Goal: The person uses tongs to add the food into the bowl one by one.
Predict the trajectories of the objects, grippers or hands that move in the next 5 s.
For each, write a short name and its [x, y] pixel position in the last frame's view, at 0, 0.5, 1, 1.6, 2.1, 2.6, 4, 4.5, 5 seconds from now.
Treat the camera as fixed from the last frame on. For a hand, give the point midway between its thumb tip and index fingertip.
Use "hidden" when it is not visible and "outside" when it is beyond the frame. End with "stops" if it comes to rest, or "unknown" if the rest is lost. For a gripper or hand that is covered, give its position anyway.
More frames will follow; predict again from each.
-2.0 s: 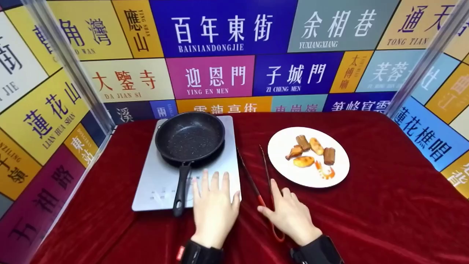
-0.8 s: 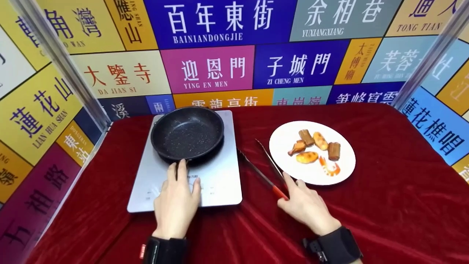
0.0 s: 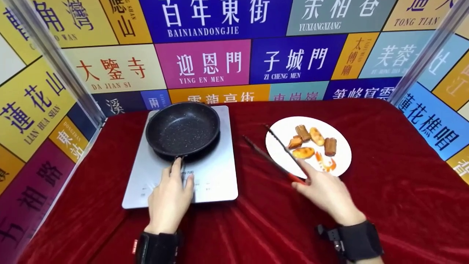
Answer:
metal tongs with red handles: [293, 168] [314, 162] [323, 165] [320, 166] [311, 166] [311, 169] [301, 181] [307, 185] [309, 184]
orange-brown chicken drumstick: [295, 142] [295, 142] [295, 142] [295, 142] [295, 142] [295, 142] [274, 153] stops
right hand: [298, 168] [321, 163] [330, 168] [326, 168] [317, 170] [318, 174] [307, 184] [314, 186] [315, 185]

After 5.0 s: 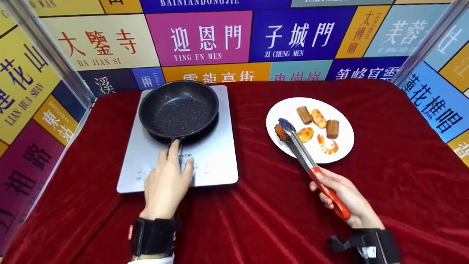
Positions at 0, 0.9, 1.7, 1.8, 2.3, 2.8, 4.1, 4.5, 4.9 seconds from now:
metal tongs with red handles: [311, 167] [300, 163] [273, 149] [270, 148] [257, 147] [236, 147] [197, 134] [193, 130] [190, 129]
orange-brown chicken drumstick: [281, 132] [267, 127] [237, 112] [235, 112] [218, 112] [198, 116] [162, 117] stops
right hand: [318, 168] [307, 165] [281, 152] [278, 151] [264, 150] [244, 149] [203, 133] [198, 128] [193, 128]

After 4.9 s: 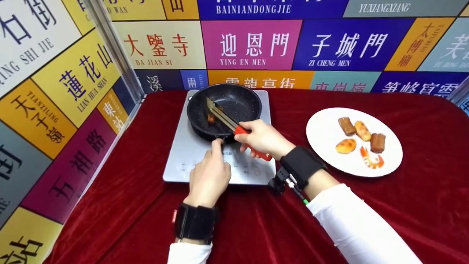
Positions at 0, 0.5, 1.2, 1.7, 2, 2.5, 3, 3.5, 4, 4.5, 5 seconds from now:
metal tongs with red handles: [236, 128] [230, 131] [231, 130] [246, 135] [255, 141] [262, 153] [263, 154] [270, 153] [284, 148] [303, 142] [328, 139]
left hand: [228, 147] [229, 148] [232, 156] [237, 157] [238, 157] [235, 158] [236, 158] [236, 157] stops
right hand: [239, 128] [235, 128] [235, 131] [252, 137] [265, 148] [273, 162] [275, 165] [284, 161] [297, 156] [315, 149] [340, 145]

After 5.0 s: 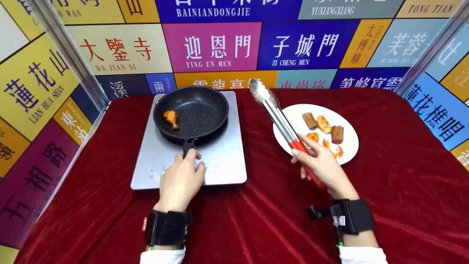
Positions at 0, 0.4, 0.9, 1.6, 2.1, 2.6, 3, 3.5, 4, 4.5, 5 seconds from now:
metal tongs with red handles: [289, 134] [305, 139] [317, 141] [324, 147] [325, 149] [326, 150] [326, 150] [327, 147] [332, 147] [333, 146] [316, 143]
brown pork rib piece: [310, 121] [310, 121] [310, 121] [310, 121] [310, 121] [310, 121] [310, 121] [307, 119] [312, 119] [311, 118] [294, 113]
right hand: [300, 139] [312, 141] [322, 142] [329, 146] [329, 148] [329, 150] [329, 151] [335, 148] [338, 148] [338, 147] [323, 144]

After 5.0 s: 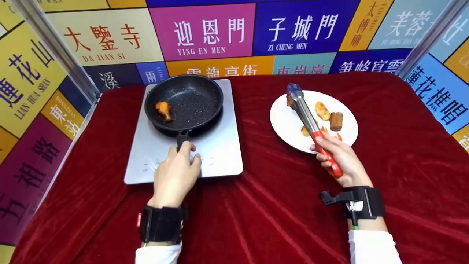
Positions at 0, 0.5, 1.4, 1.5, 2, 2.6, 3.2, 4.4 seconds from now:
metal tongs with red handles: [314, 131] [307, 126] [265, 133] [261, 134] [251, 136] [246, 142] [236, 142] [210, 123]
brown pork rib piece: [291, 100] [282, 94] [231, 100] [224, 102] [211, 103] [204, 110] [194, 110] [175, 102]
right hand: [322, 132] [315, 128] [277, 136] [273, 137] [265, 141] [258, 145] [246, 144] [219, 123]

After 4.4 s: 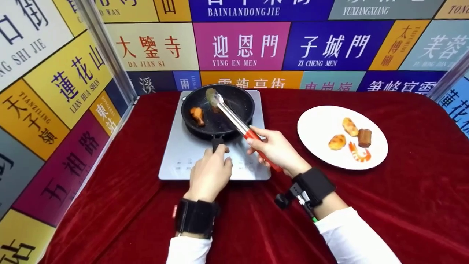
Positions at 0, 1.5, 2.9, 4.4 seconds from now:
metal tongs with red handles: [244, 129] [233, 123] [242, 126] [262, 149]
right hand: [252, 129] [237, 121] [249, 127] [272, 153]

